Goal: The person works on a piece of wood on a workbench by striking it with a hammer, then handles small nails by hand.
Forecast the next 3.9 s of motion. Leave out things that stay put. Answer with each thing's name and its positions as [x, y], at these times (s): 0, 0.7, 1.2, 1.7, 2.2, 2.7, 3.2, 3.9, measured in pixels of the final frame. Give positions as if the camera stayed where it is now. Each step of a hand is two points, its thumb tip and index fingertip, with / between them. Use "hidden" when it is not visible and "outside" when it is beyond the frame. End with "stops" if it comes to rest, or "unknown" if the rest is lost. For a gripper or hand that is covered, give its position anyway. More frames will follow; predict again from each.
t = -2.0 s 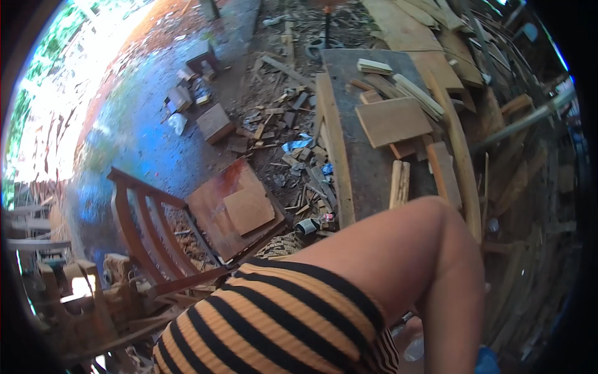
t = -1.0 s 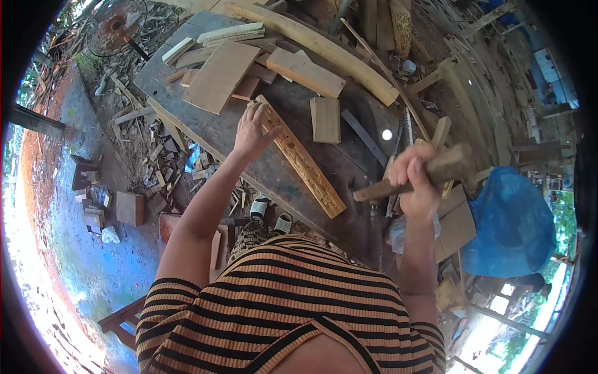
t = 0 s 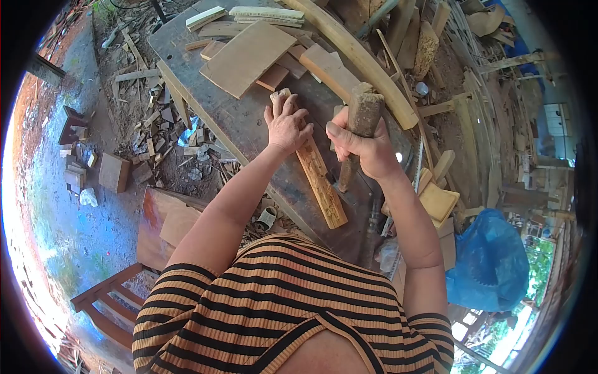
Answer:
claw hammer with wooden handle: [355, 140] [339, 135] [307, 129] [401, 194] [420, 205] [369, 154] [351, 127] [418, 224]
right hand: [328, 127]/[335, 136] [306, 126]/[315, 135] [273, 116]/[284, 127] [449, 186]/[432, 188] [449, 195]/[435, 195] [371, 116]/[371, 132] [339, 84]/[340, 104] [451, 228]/[431, 216]

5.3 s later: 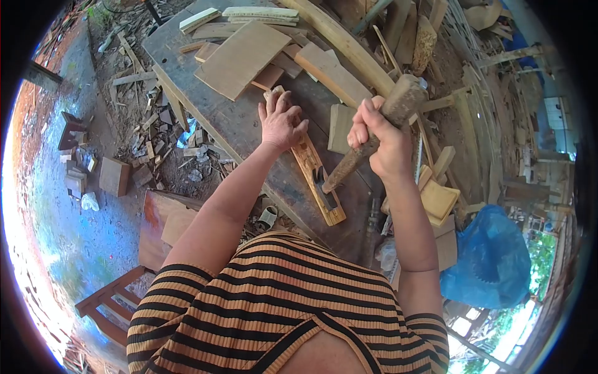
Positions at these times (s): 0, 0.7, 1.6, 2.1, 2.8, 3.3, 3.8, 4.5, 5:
claw hammer with wooden handle: [367, 142] [341, 115] [394, 202] [387, 174] [423, 254] [413, 196] [386, 171] [415, 169] [357, 120]
narrow worn wooden plank: [307, 159] [306, 158] [319, 170] [317, 170] [316, 169] [316, 167] [315, 166] stops
left hand: [304, 124]/[298, 112] [304, 123]/[299, 113] [323, 138]/[319, 125] [318, 135]/[315, 121] [315, 128]/[311, 115] stops
right hand: [366, 100]/[365, 118] [324, 77]/[328, 99] [421, 226]/[401, 206] [393, 158]/[388, 165] [473, 266]/[450, 254] [420, 174]/[412, 179] [367, 143]/[367, 157] [421, 133]/[416, 148] [354, 67]/[354, 92]

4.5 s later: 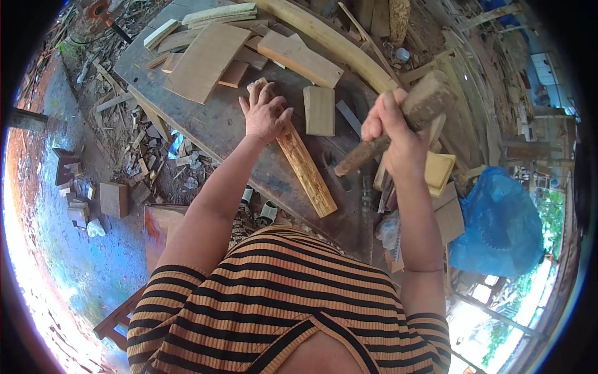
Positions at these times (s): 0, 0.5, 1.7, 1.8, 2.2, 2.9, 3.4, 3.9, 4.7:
claw hammer with wooden handle: [383, 137] [310, 97] [368, 172] [367, 156] [370, 181] [396, 179] [381, 164] [376, 178] [357, 122]
left hand: [290, 112]/[282, 102] [286, 111]/[282, 103] [298, 119]/[295, 110] [294, 118]/[291, 109] [294, 117]/[291, 107] [289, 114]/[287, 104] [288, 113]/[287, 105] [279, 97]/[274, 77] [273, 96]/[273, 83]
right hand: [381, 95]/[381, 114] [295, 42]/[302, 68] [395, 189]/[372, 174] [378, 157]/[366, 148] [377, 189]/[381, 192] [391, 155]/[393, 162] [369, 135]/[371, 148] [379, 153]/[380, 160] [372, 94]/[371, 104]

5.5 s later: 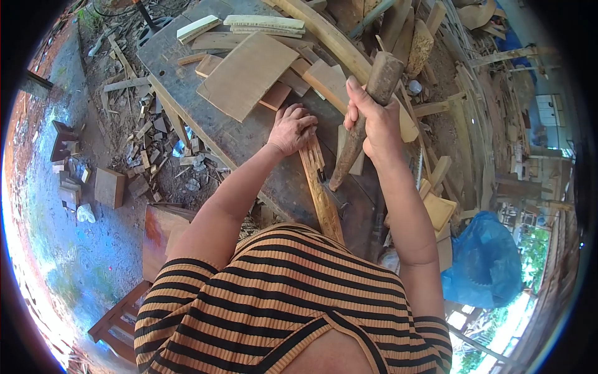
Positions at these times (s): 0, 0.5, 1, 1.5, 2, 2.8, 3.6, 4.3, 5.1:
claw hammer with wooden handle: [361, 129] [356, 132] [374, 127] [361, 138] [355, 126] [383, 140] [426, 216] [370, 122] [427, 204]
left hand: [312, 130]/[314, 120] [313, 130]/[314, 121] [313, 131]/[314, 122] [312, 130]/[314, 121] [312, 130]/[314, 121] [320, 135]/[324, 128] [321, 133]/[323, 125] [317, 131]/[323, 120] [318, 133]/[327, 123]
right hand: [351, 79]/[353, 102] [343, 88]/[351, 107] [369, 76]/[372, 101] [347, 93]/[357, 115] [346, 81]/[354, 106] [378, 113]/[378, 122] [466, 209]/[451, 213] [365, 72]/[368, 94] [429, 202]/[424, 201]

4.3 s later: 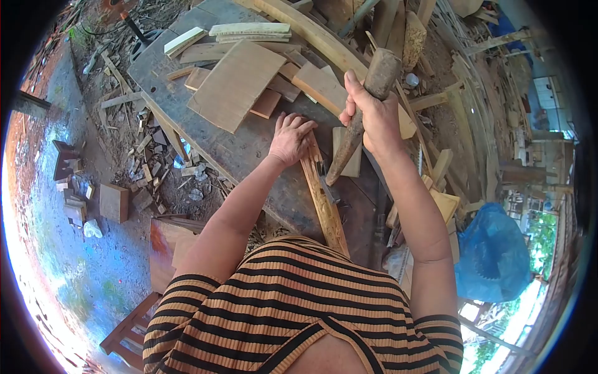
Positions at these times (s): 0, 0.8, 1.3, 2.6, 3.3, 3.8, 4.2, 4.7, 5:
claw hammer with wooden handle: [357, 126] [423, 207] [429, 214] [409, 183] [451, 235] [450, 242] [450, 207] [355, 105] [335, 86]
left hand: [309, 136]/[314, 124] [312, 138]/[319, 127] [310, 134]/[316, 124] [312, 133]/[316, 118] [347, 208]/[359, 194] [347, 196]/[351, 191] [302, 133]/[304, 123] [301, 131]/[299, 122] [301, 131]/[299, 122]
right hand: [346, 74]/[352, 97] [425, 205]/[420, 204] [447, 199]/[440, 206] [402, 162]/[400, 173] [480, 256]/[460, 236] [463, 234]/[452, 232] [472, 190]/[470, 189] [349, 52]/[355, 74] [324, 28]/[333, 53]

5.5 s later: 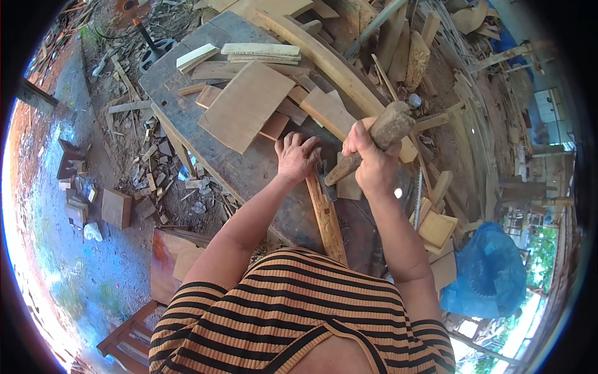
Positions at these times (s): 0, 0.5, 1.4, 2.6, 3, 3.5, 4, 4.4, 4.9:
claw hammer with wooden handle: [363, 154] [358, 148] [381, 238] [437, 248] [433, 258] [448, 253] [415, 238] [403, 232] [403, 232]
narrow worn wooden plank: [323, 206] [324, 209] [325, 213] [336, 226] [336, 226] [340, 229] [328, 229] [317, 219] [311, 214]
bunch of small dark nails: hidden hidden hidden hidden hidden [375, 243] [375, 243] [375, 243] [359, 233]
left hand: [319, 150]/[314, 143] [319, 154]/[317, 150] [320, 161]/[319, 154] [355, 220]/[367, 209] [364, 225]/[371, 220] [344, 242]/[357, 226] [325, 248]/[340, 231] [316, 236]/[329, 215] [317, 232]/[319, 201]
right hand: [356, 122]/[354, 138] [353, 124]/[357, 131] [405, 271]/[398, 257] [466, 256]/[452, 251] [467, 266]/[453, 259] [484, 275]/[478, 265] [450, 269]/[440, 260] [421, 262]/[410, 263] [341, 246]/[351, 236]

